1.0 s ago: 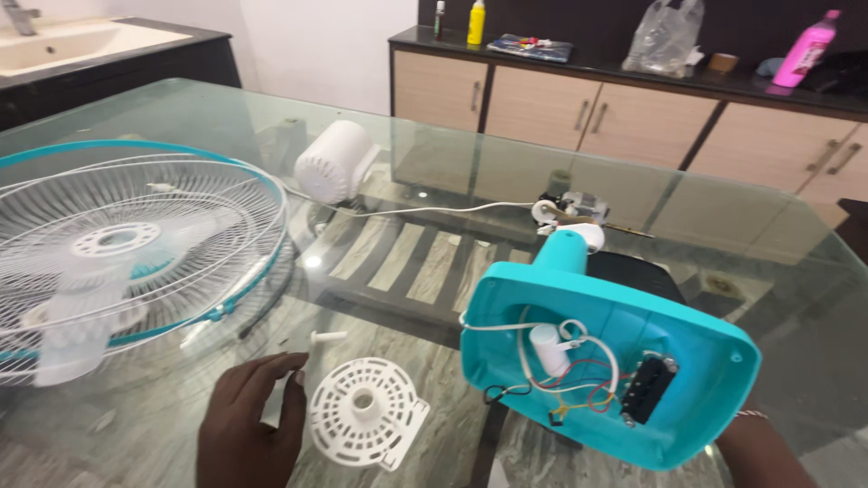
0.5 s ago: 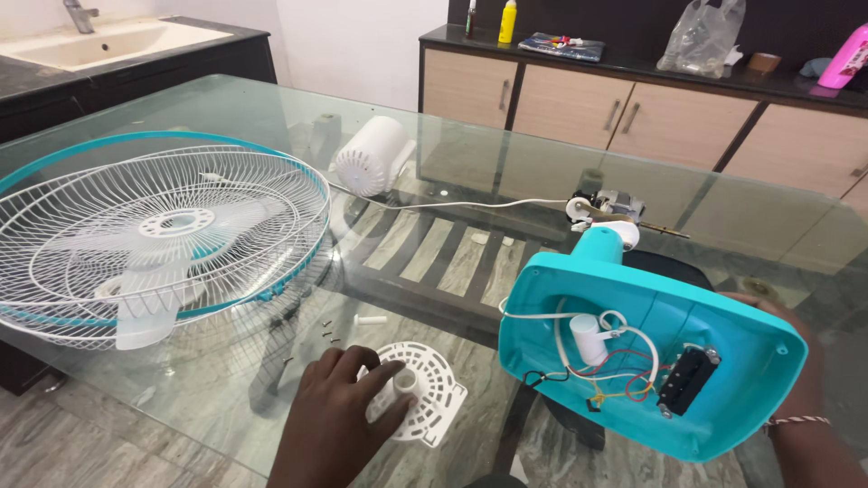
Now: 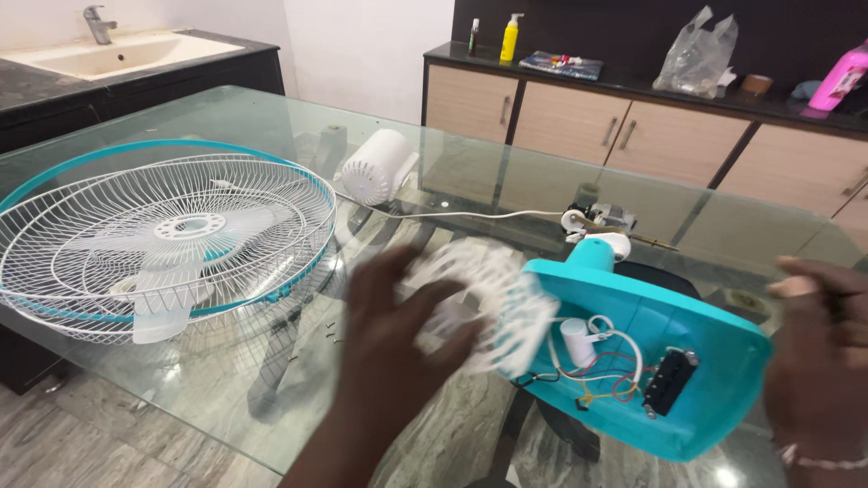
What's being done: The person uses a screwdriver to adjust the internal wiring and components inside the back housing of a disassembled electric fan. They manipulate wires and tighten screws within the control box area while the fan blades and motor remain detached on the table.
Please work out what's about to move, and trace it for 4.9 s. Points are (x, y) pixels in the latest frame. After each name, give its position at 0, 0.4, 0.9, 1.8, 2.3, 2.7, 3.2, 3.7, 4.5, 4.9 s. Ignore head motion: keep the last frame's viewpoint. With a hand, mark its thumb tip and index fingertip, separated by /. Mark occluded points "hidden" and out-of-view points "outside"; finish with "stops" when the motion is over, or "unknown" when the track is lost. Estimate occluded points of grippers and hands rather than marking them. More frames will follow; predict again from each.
white round slotted motor cover: (477, 305) (717, 294) (815, 260) (682, 302) (613, 255) (578, 258) (595, 252) (634, 288) (646, 373) (614, 392)
teal fan base with stem and motor: (631, 339) (631, 339) (631, 339) (552, 269) (525, 249) (510, 231) (497, 225) (496, 261) (496, 248) (501, 268)
left hand: (474, 328)/(456, 288) (722, 318)/(715, 260) (847, 305)/(785, 184) (638, 301)/(628, 294) (576, 285)/(572, 279) (512, 252)/(508, 248) (437, 219)/(435, 225) (573, 299)/(584, 240) (585, 319)/(606, 299) (566, 344)/(603, 327)
right hand: (789, 285)/(790, 270) (710, 344)/(747, 252) outside/(857, 282) (658, 261)/(636, 273) (596, 224)/(584, 234) (573, 230)/(567, 236) (604, 220)/(592, 223) (658, 240)/(626, 221) (651, 306)/(629, 316) (632, 332)/(604, 338)

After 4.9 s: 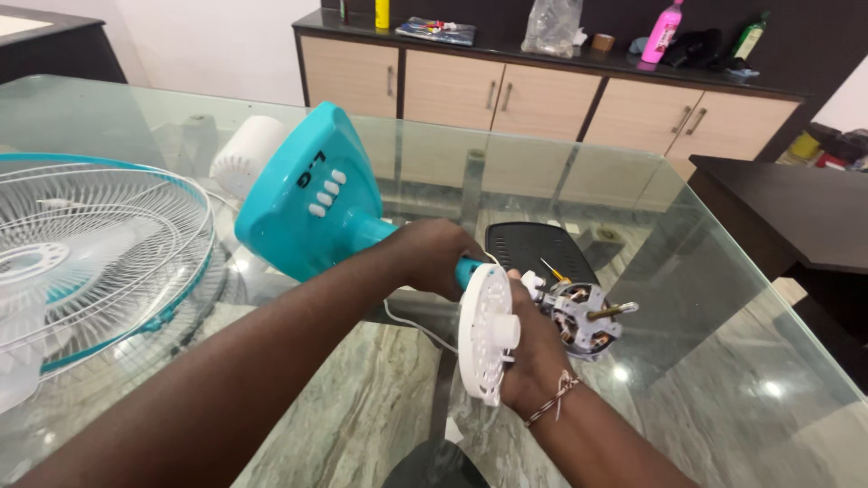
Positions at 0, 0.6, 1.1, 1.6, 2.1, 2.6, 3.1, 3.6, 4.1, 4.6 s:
white round slotted motor cover: (488, 332) (495, 341) (601, 458) outside outside outside outside (568, 463) (532, 337) (489, 326)
teal fan base with stem and motor: (380, 237) (396, 232) (393, 234) (388, 240) (373, 219) (344, 239) (352, 243) (355, 240) (351, 241) (342, 244)
left hand: (456, 297)/(487, 273) (460, 304)/(483, 273) (451, 300)/(476, 276) (447, 294)/(470, 267) (383, 266)/(420, 231) (395, 319)/(417, 254) (406, 300)/(415, 267) (414, 291)/(426, 264) (414, 298)/(428, 277) (401, 295)/(396, 261)
right hand: (509, 273)/(486, 284) (495, 297)/(483, 301) (544, 390)/(563, 420) (558, 362)/(582, 321) (457, 390)/(509, 367) (420, 407)/(491, 356) (448, 391)/(482, 353) (523, 296)/(515, 350) (428, 251)/(465, 273) (380, 287)/(409, 292)

